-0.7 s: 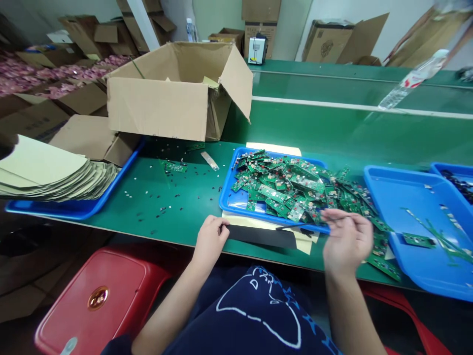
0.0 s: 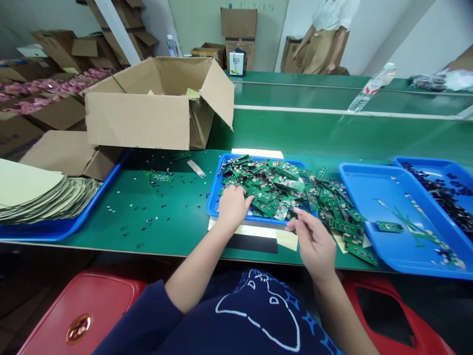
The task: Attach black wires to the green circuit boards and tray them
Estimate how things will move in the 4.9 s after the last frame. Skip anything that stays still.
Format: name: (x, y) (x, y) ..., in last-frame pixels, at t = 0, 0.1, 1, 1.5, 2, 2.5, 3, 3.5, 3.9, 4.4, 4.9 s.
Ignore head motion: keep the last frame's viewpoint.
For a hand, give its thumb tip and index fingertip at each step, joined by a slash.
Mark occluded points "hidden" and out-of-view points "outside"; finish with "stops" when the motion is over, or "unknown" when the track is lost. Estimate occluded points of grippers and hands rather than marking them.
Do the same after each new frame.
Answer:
thin black strip: (293, 214) (290, 213) (277, 213) (274, 213) (279, 213) (293, 222) (281, 230) (287, 251) (291, 248) (283, 237) (274, 216)
green circuit board: hidden (245, 195) (267, 228) (268, 231) (261, 228) (268, 227) (245, 208) (271, 222) (268, 216) (269, 217) (266, 226)
left hand: (253, 196)/(247, 197) (253, 195)/(249, 195) (269, 218)/(273, 217) (268, 219)/(276, 217) (266, 209)/(267, 218) (283, 225)/(275, 224) (255, 206)/(256, 192) (261, 220)/(270, 213) (265, 221)/(271, 209) (268, 221)/(272, 209) (267, 222)/(274, 225)
right hand: (298, 224)/(294, 211) (293, 221)/(291, 205) (276, 219)/(272, 221) (277, 218)/(272, 221) (281, 216)/(275, 214) (289, 210)/(283, 192) (298, 243)/(283, 228) (273, 226)/(272, 231) (274, 224)/(277, 233) (269, 221)/(271, 215) (277, 214)/(275, 219)

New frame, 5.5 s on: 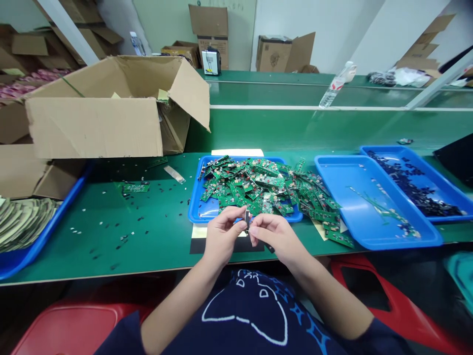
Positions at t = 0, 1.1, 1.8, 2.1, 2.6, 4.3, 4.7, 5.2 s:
thin black strip: (269, 247) (258, 212) (273, 247) (269, 247) (268, 245) hidden (362, 185) (249, 223)
green circuit board: (247, 222) (246, 223) (250, 230) (246, 227) (246, 227) hidden (345, 207) (345, 207)
green circuit board: hidden hidden hidden hidden hidden hidden (208, 204) (225, 214)
left hand: (248, 223)/(247, 209) (250, 230)/(253, 218) (241, 239)/(254, 234) (237, 231)/(248, 225) (243, 232)/(252, 222) (224, 208)/(223, 196) (212, 200)/(206, 200) (244, 213)/(239, 215)
right hand: (248, 230)/(253, 236) (266, 215)/(259, 208) (251, 228)/(254, 241) stops

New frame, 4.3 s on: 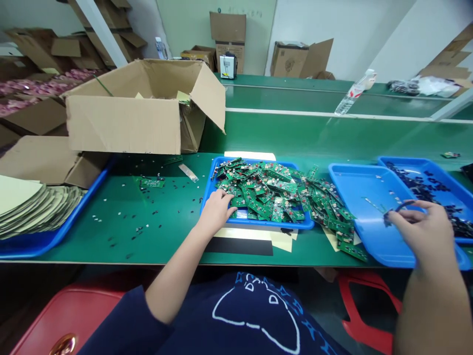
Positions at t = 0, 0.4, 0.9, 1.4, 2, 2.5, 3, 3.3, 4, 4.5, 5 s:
thin black strip: hidden (380, 196) (262, 224) (281, 247) (272, 231) (271, 252) (262, 217) (263, 215) (270, 210) (293, 250) (288, 254)
green circuit board: hidden (221, 202) (238, 214) (242, 227) (250, 225) (252, 227) (248, 228) (254, 229) (244, 213) (259, 226) (258, 222)
left hand: (234, 208)/(233, 197) (225, 199)/(219, 199) (258, 214)/(252, 216) (263, 232)/(256, 232) (259, 227)/(260, 217) (257, 225)/(266, 218) (252, 216)/(260, 213) (255, 223)/(263, 225) (244, 218)/(259, 204) (249, 229)/(265, 223) (256, 231)/(260, 216)

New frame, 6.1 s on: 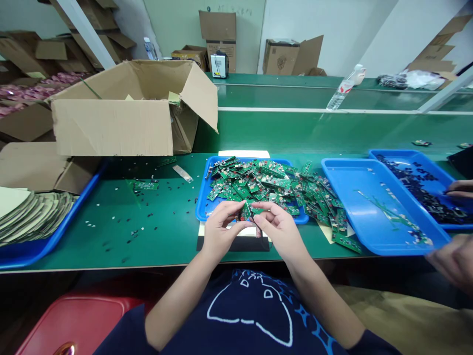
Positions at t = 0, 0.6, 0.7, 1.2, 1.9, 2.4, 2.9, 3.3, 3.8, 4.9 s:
thin black strip: (259, 217) (255, 214) (256, 213) (253, 216) (244, 239) (260, 255) (240, 221) (251, 213) (247, 230) (326, 201)
green circuit board: (248, 213) (249, 220) (249, 222) (236, 225) (236, 240) (236, 238) (228, 230) (237, 243) (214, 257) (328, 224)
left hand: (250, 224)/(246, 203) (250, 233)/(254, 216) (247, 234)/(256, 220) (240, 233)/(244, 212) (223, 240)/(239, 236) (232, 239)/(240, 226) (231, 240)/(239, 216) (241, 251)/(249, 229) (205, 241)/(217, 224) (225, 209)/(222, 199)
right hand: (253, 217)/(249, 208) (257, 215)/(251, 212) (259, 215)/(252, 215) (263, 237)/(251, 229) (242, 244)/(247, 251) (245, 244)/(252, 251) (255, 235)/(256, 206) (246, 234)/(253, 204) (237, 249)/(245, 222) (317, 218)/(324, 197)

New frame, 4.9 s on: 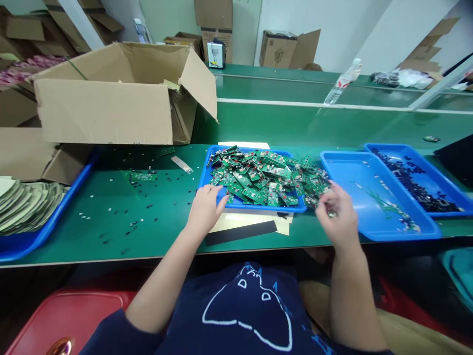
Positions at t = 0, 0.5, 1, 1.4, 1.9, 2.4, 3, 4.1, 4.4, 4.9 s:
thin black strip: (328, 189) (348, 176) (261, 204) (255, 206) (249, 194) (242, 210) stops
green circuit board: (331, 210) (355, 199) (353, 193) (353, 193) (353, 193) (353, 193) (353, 193) (353, 193) hidden hidden
green circuit board: hidden (220, 186) (241, 224) (235, 211) (215, 211) (228, 218) (220, 212) (234, 222) (236, 230) (238, 232)
left hand: (227, 199)/(224, 190) (226, 186)/(220, 186) (246, 231)/(248, 220) (227, 210)/(230, 205) (220, 201)/(220, 198) (237, 221)/(232, 211) (236, 216)/(232, 215) (239, 212)/(247, 203) (238, 220)/(250, 208) (241, 218)/(251, 210)
right hand: (319, 206)/(325, 185) (347, 196)/(361, 179) (270, 204)/(284, 175) (248, 217)/(262, 178) (258, 208)/(256, 194) (245, 219)/(242, 193) (253, 222)/(241, 214) (246, 219)/(247, 225) (245, 221)/(250, 230) (244, 219)/(251, 229)

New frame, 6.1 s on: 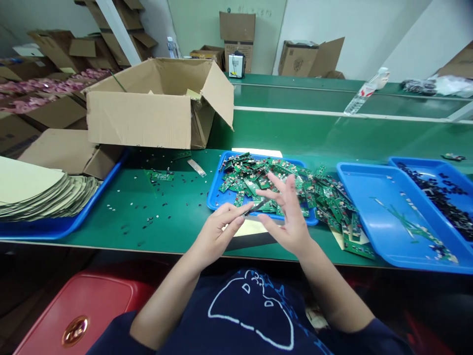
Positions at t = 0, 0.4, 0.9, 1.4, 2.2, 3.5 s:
thin black strip: (259, 205) (280, 225) (270, 235) (262, 235) (254, 213) (260, 216)
green circuit board: (238, 217) (250, 223) (250, 222) (248, 214) (247, 217) (250, 217)
left hand: (242, 218)/(253, 205) (243, 228)/(256, 215) (245, 223)/(251, 212) (242, 217)/(248, 207) (244, 223)/(254, 211) (246, 221)/(250, 208)
right hand: (264, 216)/(281, 180) (263, 209)/(259, 229) (255, 226)/(257, 240) (252, 223)/(247, 212) (257, 214)/(253, 216) (270, 218)/(260, 217)

